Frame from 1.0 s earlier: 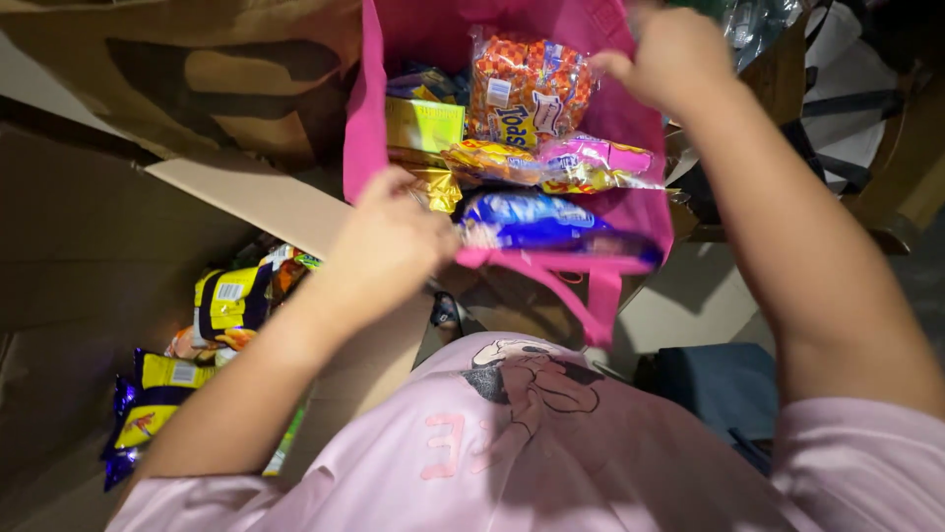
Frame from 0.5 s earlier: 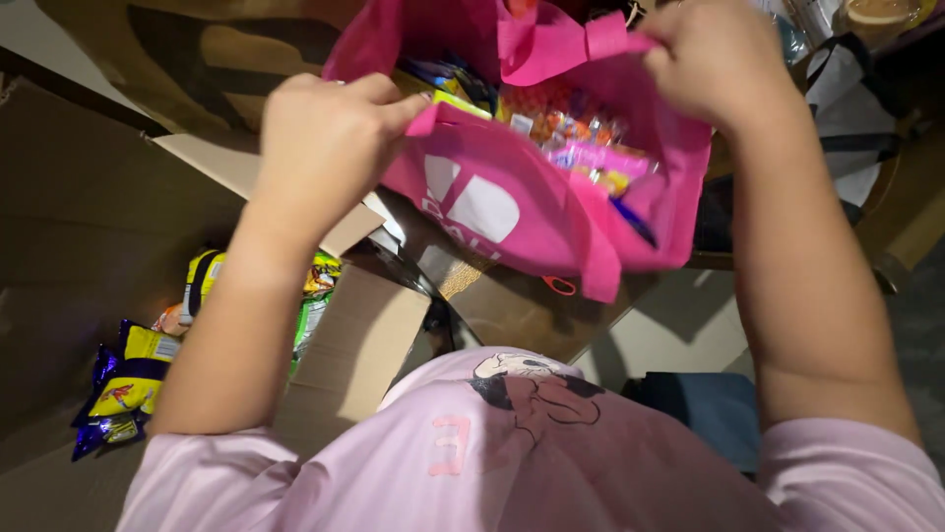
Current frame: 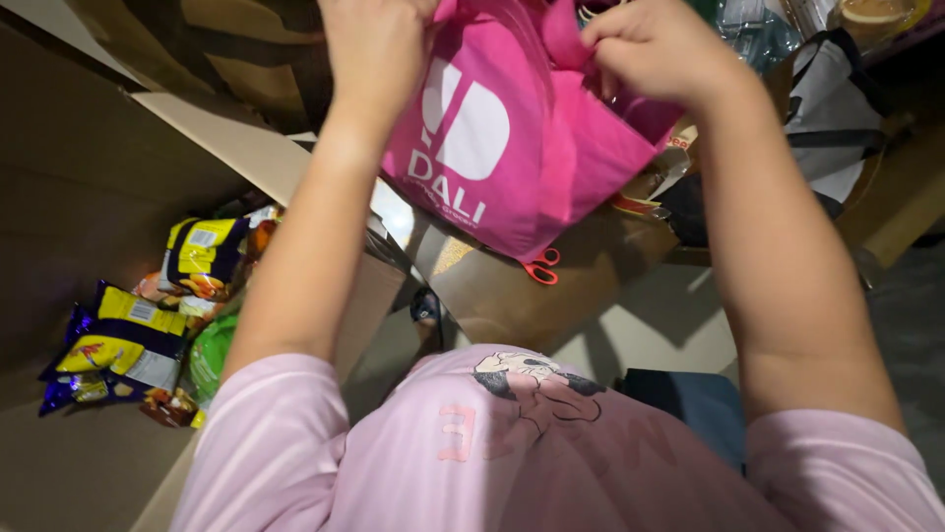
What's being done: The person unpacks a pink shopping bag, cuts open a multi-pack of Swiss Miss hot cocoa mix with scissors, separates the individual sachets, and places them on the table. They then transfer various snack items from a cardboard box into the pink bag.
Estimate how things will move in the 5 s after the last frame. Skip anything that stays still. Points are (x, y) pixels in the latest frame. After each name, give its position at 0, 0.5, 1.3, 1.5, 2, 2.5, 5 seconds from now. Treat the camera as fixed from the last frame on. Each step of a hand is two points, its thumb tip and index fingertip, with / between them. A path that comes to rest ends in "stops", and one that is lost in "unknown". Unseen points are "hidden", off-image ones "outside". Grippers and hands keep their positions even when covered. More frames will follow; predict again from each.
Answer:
pink DALI shopping bag: (509, 133) (491, 133) (499, 151) stops
blue and yellow snack bag: (121, 349) (121, 349) (121, 349) (89, 360) (105, 374) (18, 388) (77, 421)
blue and yellow snack bag: (204, 254) (204, 254) (204, 254) (204, 254) (253, 214) (213, 174) hidden
small carton of red-wrapped snacks: (168, 405) (168, 405) (168, 405) (168, 405) (168, 405) (168, 405) (123, 295)
left hand: (424, 16)/(426, 14) (387, 92)/(359, 36) (173, 328)/(112, 337) (193, 316)/(139, 317) (218, 345)/(183, 322) (144, 324)/(108, 318) (314, 313)/(325, 303)
right hand: (596, 58)/(570, 60) (564, 66)/(552, 39) (257, 250)/(204, 220) (262, 267)/(222, 244) (299, 245)/(253, 228) (257, 214)/(255, 199) (247, 229)/(237, 180)

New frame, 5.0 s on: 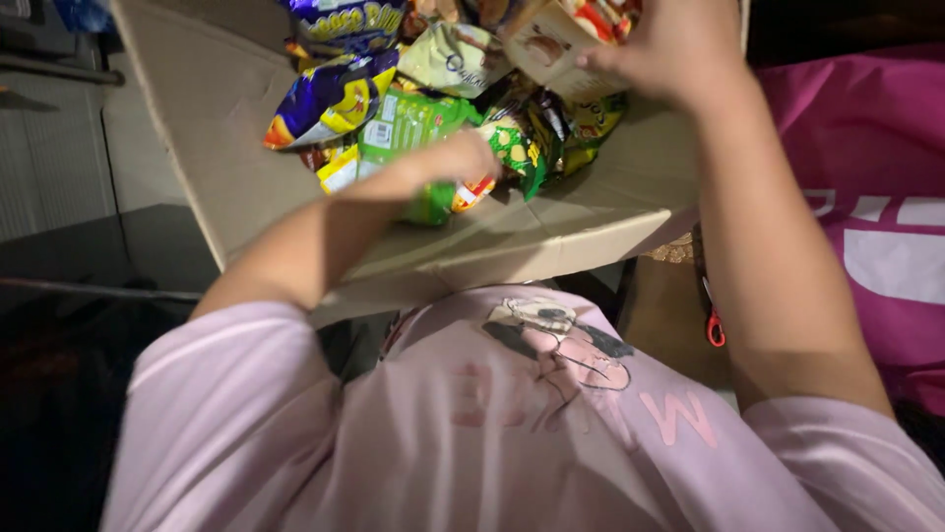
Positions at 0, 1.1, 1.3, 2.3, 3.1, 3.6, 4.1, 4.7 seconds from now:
small carton of red-wrapped snacks: (569, 41) (561, 65) (562, 72) (554, 57) (532, 61) (552, 52) (558, 70) hidden
orange Tang sachet pack: hidden hidden hidden hidden hidden (480, 126) (367, 20) (548, 100)
left hand: (491, 177)/(504, 176) (444, 51)/(434, 71) (427, 38)/(433, 60) (463, 186)/(466, 188) (460, 198)/(452, 196) (457, 121)/(483, 99) (329, 12)/outside (487, 98)/(532, 50)
right hand: (582, 64)/(621, 10) (579, 78)/(609, 52) (576, 82)/(604, 56) (566, 86)/(578, 16) (548, 91)/(570, 29) (574, 84)/(605, 45) (578, 100)/(585, 43) (597, 134)/(584, 94)

